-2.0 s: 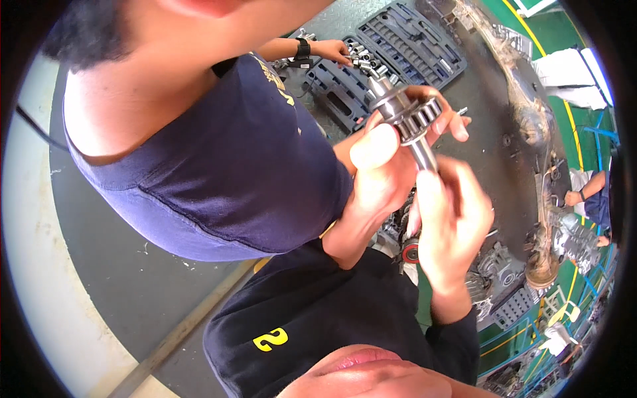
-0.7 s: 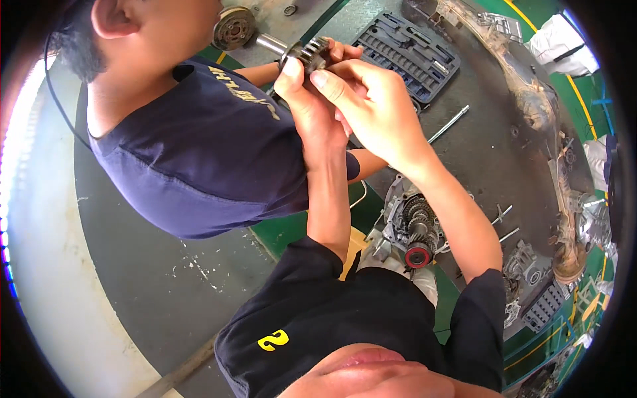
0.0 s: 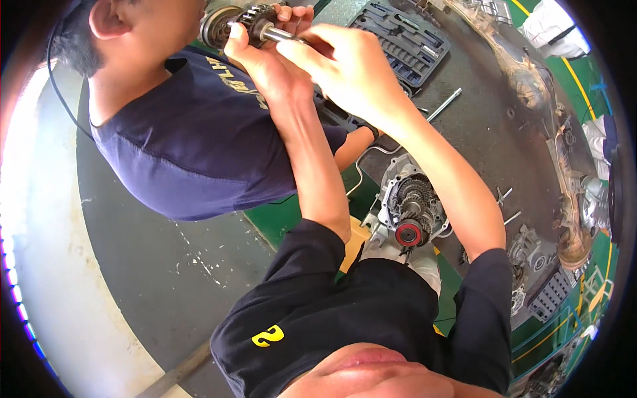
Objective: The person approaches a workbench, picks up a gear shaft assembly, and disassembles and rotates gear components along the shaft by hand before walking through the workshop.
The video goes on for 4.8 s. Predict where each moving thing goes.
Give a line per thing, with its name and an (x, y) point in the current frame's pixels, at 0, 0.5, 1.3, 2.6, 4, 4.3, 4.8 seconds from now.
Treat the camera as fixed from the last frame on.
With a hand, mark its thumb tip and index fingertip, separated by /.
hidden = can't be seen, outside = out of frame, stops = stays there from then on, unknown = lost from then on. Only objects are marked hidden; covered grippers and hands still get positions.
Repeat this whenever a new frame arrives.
toothed steel gear: (253, 25) (265, 11) (522, 361) outside outside outside outside
smooth steel shaft: (279, 36) (289, 18) (512, 358) outside outside outside outside
left hand: (224, 33)/(277, 13) (232, 13)/outside (505, 381)/(536, 346) unknown
right hand: (286, 48)/(298, 44) (297, 31)/(311, 35) (498, 369)/(506, 356) outside outside outside outside/(499, 397)

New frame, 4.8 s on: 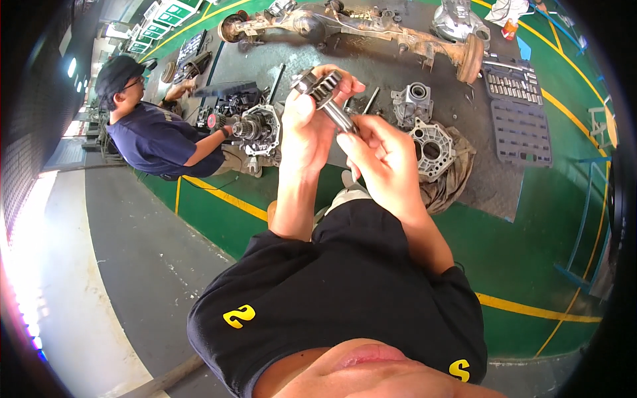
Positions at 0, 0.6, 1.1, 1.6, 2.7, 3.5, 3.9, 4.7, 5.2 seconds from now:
toothed steel gear: (320, 88) (353, 94) (306, 82) (374, 122) (561, 354) hidden hidden hidden hidden
smooth steel shaft: (336, 113) (324, 73) (325, 116) (368, 104) (547, 345) hidden hidden hidden hidden
left hand: (309, 101)/(340, 75) (338, 106)/(372, 82) (291, 96)/(335, 74) (359, 136)/(406, 123) (553, 369)/(562, 351) unknown
right hand: (342, 136)/(342, 130) (350, 125)/(350, 116) (330, 132)/(332, 128) (365, 160)/(372, 154) (539, 350)/(542, 345) unknown

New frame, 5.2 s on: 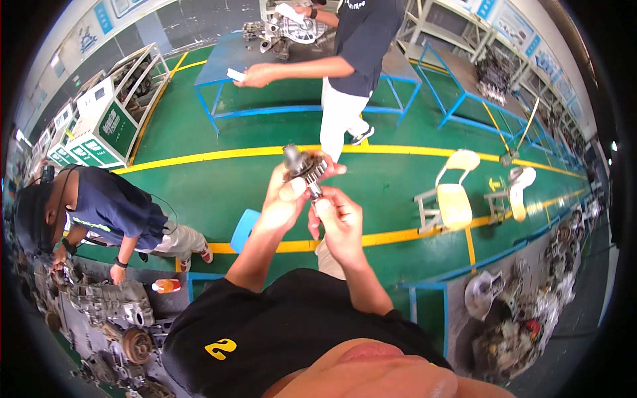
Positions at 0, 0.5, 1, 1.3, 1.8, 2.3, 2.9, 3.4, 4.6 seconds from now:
toothed steel gear: (307, 169) (282, 69) (247, 43) (270, 33) (375, 38) (402, 29) (435, 33) (459, 42) hidden
smooth steel shaft: (314, 186) (268, 66) (258, 55) (276, 46) (370, 34) (405, 37) (433, 29) (460, 43) hidden
left hand: (298, 180)/(322, 159) (284, 66)/(292, 69) (254, 40)/(255, 40) (277, 30)/(277, 33) (378, 37)/(377, 39) (406, 29)/(405, 31) (436, 31)/(437, 35) (458, 38)/(460, 44) (410, 11)/(406, 14)
right hand: (316, 199)/(306, 192) (291, 82)/(284, 87) (264, 54)/(258, 61) (282, 45)/(276, 49) (377, 44)/(372, 45) (407, 38)/(403, 39) (438, 35)/(435, 37) (463, 44)/(459, 44) (413, 15)/(409, 18)

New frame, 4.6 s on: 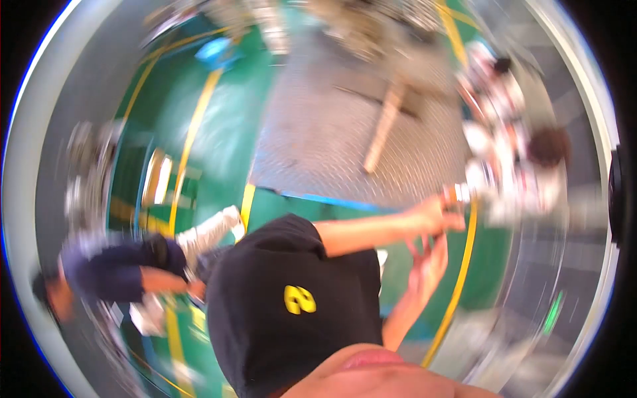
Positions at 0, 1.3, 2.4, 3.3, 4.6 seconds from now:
toothed steel gear: hidden (481, 147) (495, 117) (489, 96) (486, 98)
smooth steel shaft: hidden (479, 131) (498, 121) (492, 102) (486, 90)
left hand: (460, 222)/(456, 212) (484, 141)/(482, 148) (499, 114)/(501, 124) (490, 93)/(492, 103) (485, 91)/(486, 101)
right hand: (443, 238)/(439, 224) (481, 152)/(473, 154) (502, 124)/(498, 128) (494, 105)/(490, 107) (487, 99)/(483, 105)

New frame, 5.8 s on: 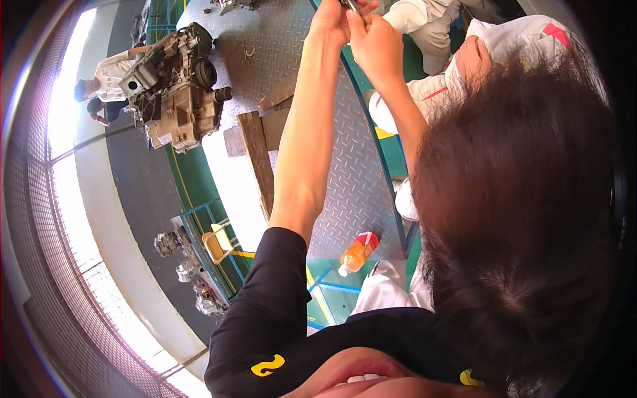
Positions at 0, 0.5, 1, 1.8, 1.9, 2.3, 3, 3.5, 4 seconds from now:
toothed steel gear: (348, 3) (341, 39) (331, 89) (307, 247) (309, 246) (352, 206) (353, 192) (374, 201) (432, 218)
smooth steel shaft: (354, 7) (326, 3) (313, 86) (309, 257) (314, 255) (355, 225) (366, 206) (361, 194) (432, 227)
left hand: outside outside (323, 78)/(349, 88) (300, 245)/(317, 248) (303, 243)/(322, 249) (346, 198)/(363, 205) (338, 184)/(364, 186) (366, 194)/(382, 198) (431, 209)/(440, 215)
right hand: (347, 2)/(353, 7) (325, 1)/(333, 12) (323, 119)/(337, 115) (305, 267)/(318, 258) (311, 265)/(323, 256) (357, 237)/(368, 229) (363, 218)/(374, 212) (381, 220)/(382, 223) (429, 235)/(429, 240)

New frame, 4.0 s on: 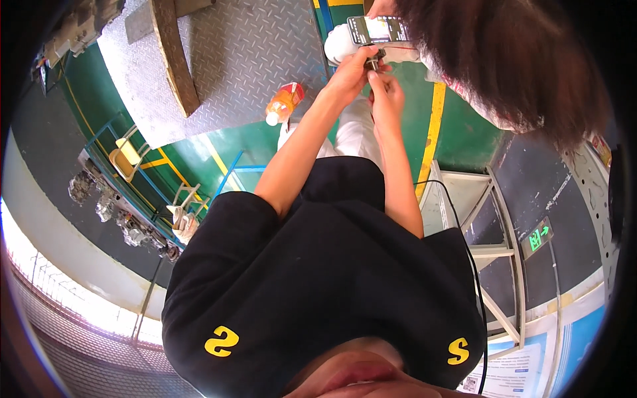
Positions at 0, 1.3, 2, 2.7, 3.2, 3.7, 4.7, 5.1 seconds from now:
toothed steel gear: (374, 60) (389, 62) (388, 61) (382, 78) (298, 117) (156, 226) (130, 235) (108, 224)
smooth steel shaft: (375, 67) (385, 48) (386, 50) (379, 63) (288, 102) (156, 215) (129, 235) (107, 224)
left hand: (373, 49)/(382, 59) (397, 59)/(402, 61) (399, 65)/(402, 73) (391, 80)/(396, 90) (298, 124)/(314, 111) (157, 231)/(153, 219) (127, 236)/(127, 231) (105, 225)/(106, 221)
right hand: (373, 73)/(372, 81) (394, 75)/(395, 81) (395, 78)/(394, 87) (388, 89)/(386, 97) (302, 136)/(306, 139) (170, 222)/(173, 218) (128, 232)/(130, 229) (107, 223)/(109, 220)

